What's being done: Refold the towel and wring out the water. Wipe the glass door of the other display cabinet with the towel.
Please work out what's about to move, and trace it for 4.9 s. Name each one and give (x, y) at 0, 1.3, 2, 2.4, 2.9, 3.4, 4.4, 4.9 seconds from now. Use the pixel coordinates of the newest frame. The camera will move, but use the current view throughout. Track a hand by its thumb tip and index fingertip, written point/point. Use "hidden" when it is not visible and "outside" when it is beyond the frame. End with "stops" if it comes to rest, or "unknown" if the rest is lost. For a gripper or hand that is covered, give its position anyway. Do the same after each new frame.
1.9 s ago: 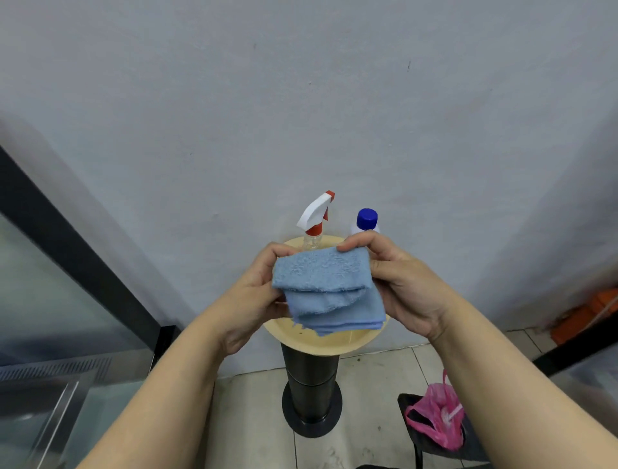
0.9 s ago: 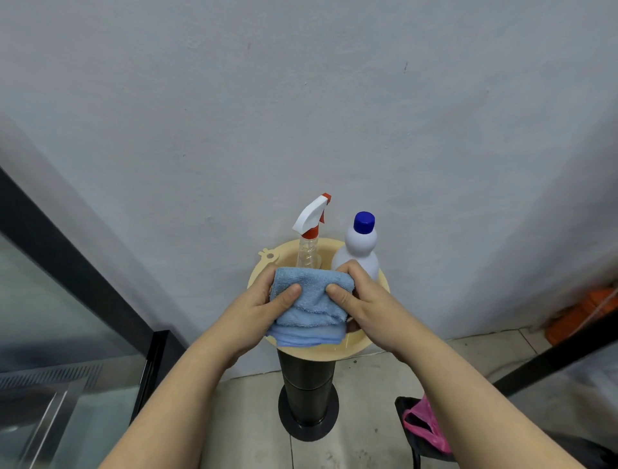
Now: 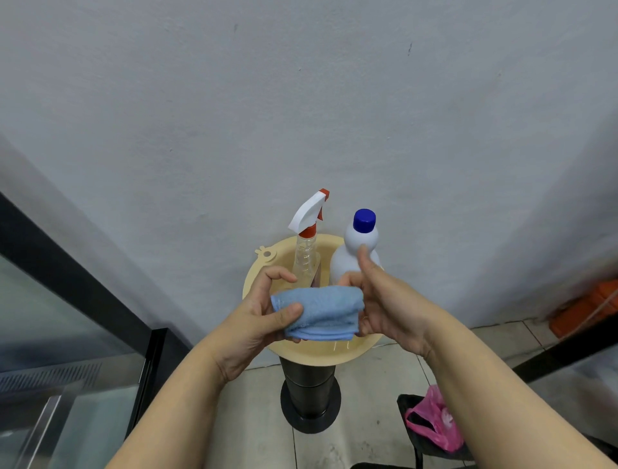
blue microfiber towel: (321, 312) (319, 309) (323, 315) (286, 314) outside hidden hidden hidden
left hand: (306, 309)/(296, 284) (299, 284)/(308, 276) (322, 339)/(313, 328) (285, 343)/(277, 295) outside unknown
right hand: (341, 261)/(331, 304) (325, 344)/(333, 333) (334, 315)/(331, 301) (299, 299)/(296, 294) (62, 458)/(58, 443) unknown

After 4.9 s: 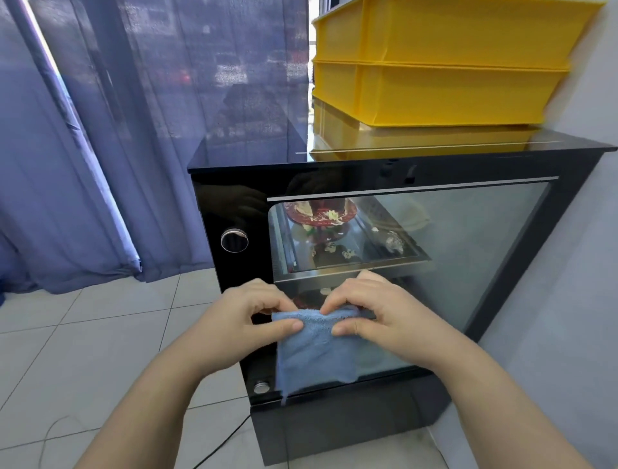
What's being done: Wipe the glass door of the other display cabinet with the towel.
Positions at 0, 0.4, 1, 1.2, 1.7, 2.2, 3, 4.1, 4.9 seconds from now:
blue microfiber towel: (315, 350) (271, 346) (284, 353) (295, 342) (302, 264) (315, 198) (277, 198) (382, 198) (508, 197)
left hand: (304, 326)/(301, 329) (271, 325)/(266, 328) (265, 333)/(269, 326) (266, 307)/(269, 298) (281, 217)/(281, 210) (182, 189)/(188, 163) (197, 201)/(198, 157) (340, 201)/(339, 160) (441, 205)/(449, 168)
right hand: (331, 327)/(319, 316) (304, 332)/(302, 329) (303, 326)/(315, 320) (307, 300)/(308, 284) (325, 226)/(326, 222) (284, 207)/(295, 171) (258, 209)/(268, 174) (373, 220)/(387, 187) (503, 202)/(528, 173)

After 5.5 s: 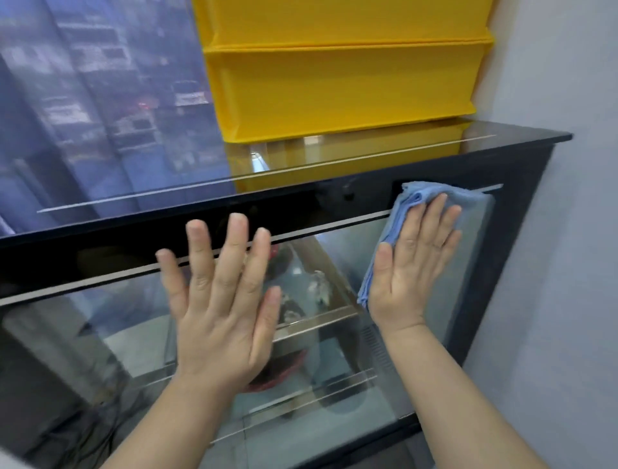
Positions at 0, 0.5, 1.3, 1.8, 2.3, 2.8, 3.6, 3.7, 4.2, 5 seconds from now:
blue microfiber towel: (417, 227) (178, 338) (200, 430) (199, 438) (200, 403) (190, 420) (197, 397) (172, 346) (213, 307) (380, 285)
left hand: (253, 283)/(233, 229) (41, 383)/outside (76, 450)/(41, 420) (75, 465)/(42, 429) (91, 457)/(49, 439) (80, 448)/(50, 418) (13, 426)/outside (8, 403)/outside (78, 394)/(18, 359) (319, 337)/(312, 296)
right hand: (383, 241)/(422, 201) (142, 354)/(142, 319) (184, 448)/(186, 411) (166, 465)/(174, 413) (178, 409)/(183, 379) (189, 438)/(193, 396) (176, 398)/(176, 360) (141, 360)/(154, 310) (159, 334)/(177, 279) (369, 298)/(398, 258)

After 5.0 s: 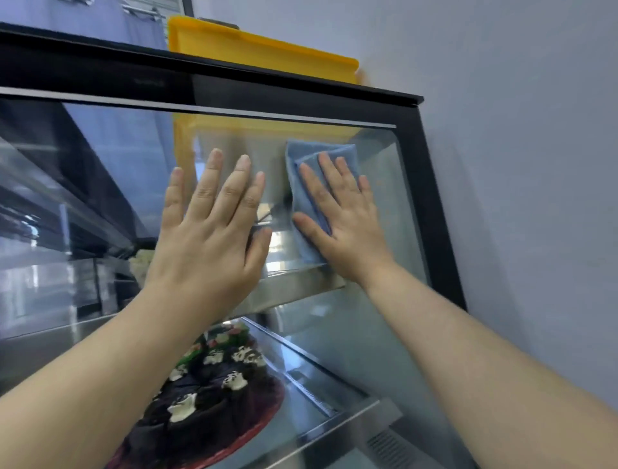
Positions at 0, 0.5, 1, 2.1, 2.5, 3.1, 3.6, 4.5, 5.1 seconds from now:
blue microfiber towel: (323, 193) (424, 229) (310, 240) (138, 270) (63, 242) (103, 396) (235, 270) (356, 282) (411, 301)
left hand: (265, 229)/(251, 176) (274, 235)/(256, 187) (72, 321)/(54, 247) outside outside outside (6, 374)/outside (294, 314)/(278, 259) (297, 319)/(280, 261)
right hand: (315, 206)/(328, 159) (403, 226)/(430, 207) (271, 258)/(297, 211) (69, 297)/(110, 232) outside/(50, 194) (41, 440)/(39, 367) (184, 296)/(203, 242) (337, 312)/(335, 266) (387, 309)/(400, 273)

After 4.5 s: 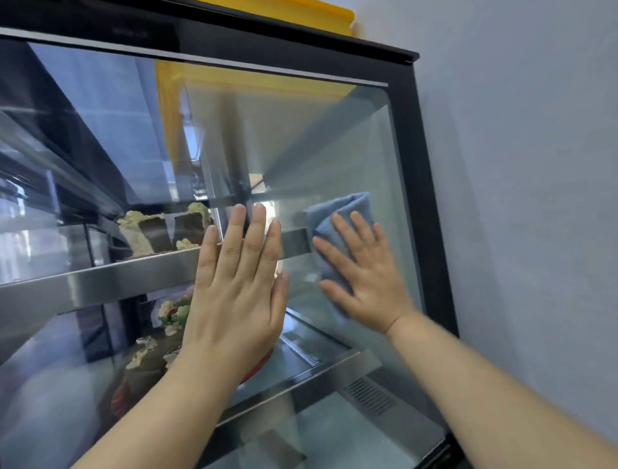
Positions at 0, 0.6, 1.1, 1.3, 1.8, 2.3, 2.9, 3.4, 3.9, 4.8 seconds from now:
blue microfiber towel: (342, 242) (394, 261) (285, 296) (269, 292) (147, 319) (28, 364) (121, 420) (241, 411) (354, 339) (415, 422)
left hand: (280, 269)/(265, 217) (283, 274)/(266, 218) (144, 331)/(115, 271) (102, 359)/(70, 294) outside outside outside outside/(59, 412) (251, 406)/(241, 351) (299, 451)/(298, 390)
right hand: (322, 269)/(321, 226) (371, 268)/(386, 234) (279, 300)/(291, 250) (221, 312)/(259, 252) (73, 350)/(112, 273) outside outside/(52, 407) (212, 446)/(198, 398) (325, 351)/(340, 311) (411, 406)/(437, 402)

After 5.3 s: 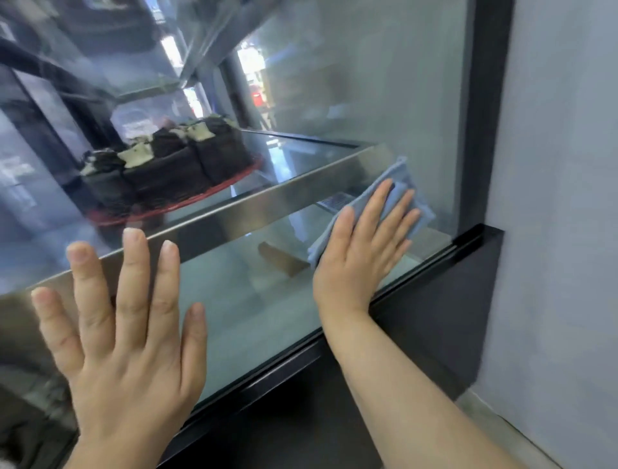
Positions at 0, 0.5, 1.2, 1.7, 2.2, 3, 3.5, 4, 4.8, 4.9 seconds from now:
blue microfiber towel: (375, 213) (206, 280) (159, 381) (150, 353) (239, 320) (367, 268) (436, 239) (469, 245) (468, 264) (470, 266)
left hand: (162, 320)/(140, 292) (5, 373)/outside outside outside (93, 402)/(54, 353) unknown
right hand: (332, 211)/(364, 179) (184, 333)/(131, 308) (168, 413)/(98, 397) (149, 405)/(86, 391) (240, 352)/(193, 353) unknown

